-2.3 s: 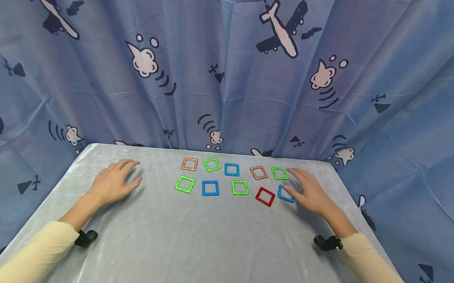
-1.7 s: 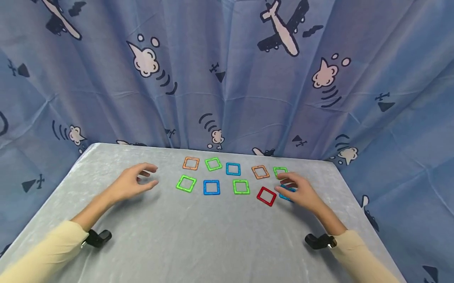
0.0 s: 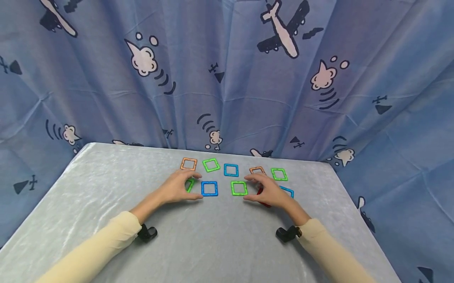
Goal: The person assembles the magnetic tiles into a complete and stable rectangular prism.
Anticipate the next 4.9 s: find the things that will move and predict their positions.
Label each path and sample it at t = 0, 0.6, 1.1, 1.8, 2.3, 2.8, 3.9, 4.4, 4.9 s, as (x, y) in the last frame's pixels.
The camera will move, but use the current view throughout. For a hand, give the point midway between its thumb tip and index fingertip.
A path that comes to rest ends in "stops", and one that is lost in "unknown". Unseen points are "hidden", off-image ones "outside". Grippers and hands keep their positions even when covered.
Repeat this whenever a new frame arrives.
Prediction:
green square magnetic tile: (239, 189) (239, 189) (239, 188) (239, 189) (236, 190) (232, 190) (229, 193) stops
left hand: (210, 186) (214, 187) (216, 188) (217, 188) (218, 188) (219, 188) (220, 191) (216, 190) (206, 188)
right hand: (252, 188) (248, 189) (246, 190) (246, 191) (244, 190) (239, 190) (237, 193) stops

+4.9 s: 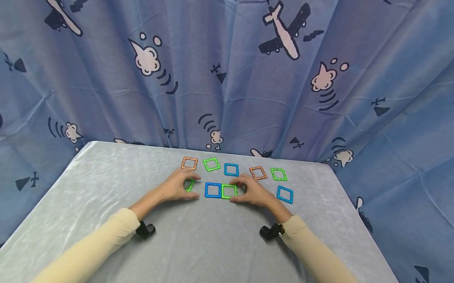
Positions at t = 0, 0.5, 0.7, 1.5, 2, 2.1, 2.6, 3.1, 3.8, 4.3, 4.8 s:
left hand: (207, 187) (196, 186) (190, 185) (188, 179) (190, 181) (190, 182) (188, 182) (187, 182) (189, 183) (194, 182) (196, 182)

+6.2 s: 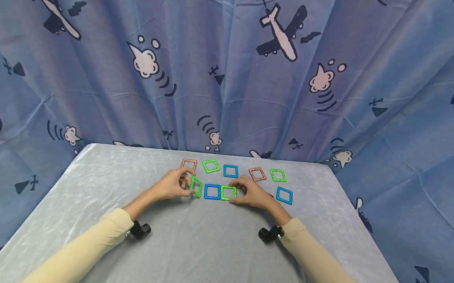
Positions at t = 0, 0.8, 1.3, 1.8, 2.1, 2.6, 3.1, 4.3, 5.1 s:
left hand: (203, 184) (208, 184) (209, 183) (211, 183) stops

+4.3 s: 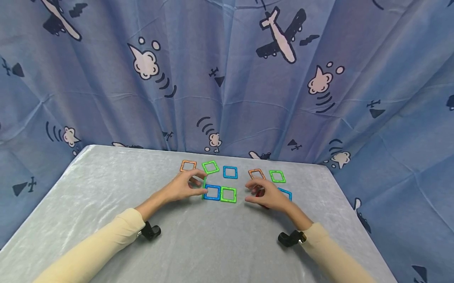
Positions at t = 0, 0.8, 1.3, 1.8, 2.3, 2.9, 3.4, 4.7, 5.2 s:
red and green square magnetic tile: (262, 197) (262, 197) (262, 197) (262, 197) (263, 199) (262, 199) (258, 197) (243, 193) (236, 193)
right hand: (253, 193) (267, 195) (272, 202) (276, 202) (275, 202) (273, 201) (268, 199) (254, 195) (248, 196)

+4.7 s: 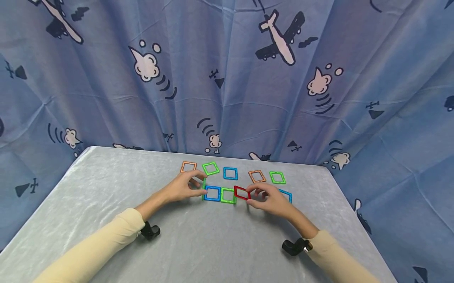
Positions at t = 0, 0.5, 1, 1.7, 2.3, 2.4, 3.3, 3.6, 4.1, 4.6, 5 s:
red and green square magnetic tile: (243, 193) (236, 194) (231, 193) (226, 199) (224, 199) (224, 199) (220, 202) (218, 202) (218, 202) (216, 200) (216, 199)
right hand: (254, 196) (248, 197) (244, 197) (238, 198) (236, 199) (236, 199) (231, 201) (230, 200) (228, 200) (230, 197) (233, 196)

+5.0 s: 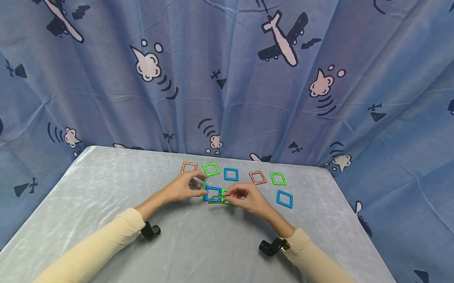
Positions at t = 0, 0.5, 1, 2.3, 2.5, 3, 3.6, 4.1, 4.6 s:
right hand: (234, 198) (230, 197) (228, 196) (240, 193) (255, 191) (284, 198) (296, 205) (295, 206) (302, 200)

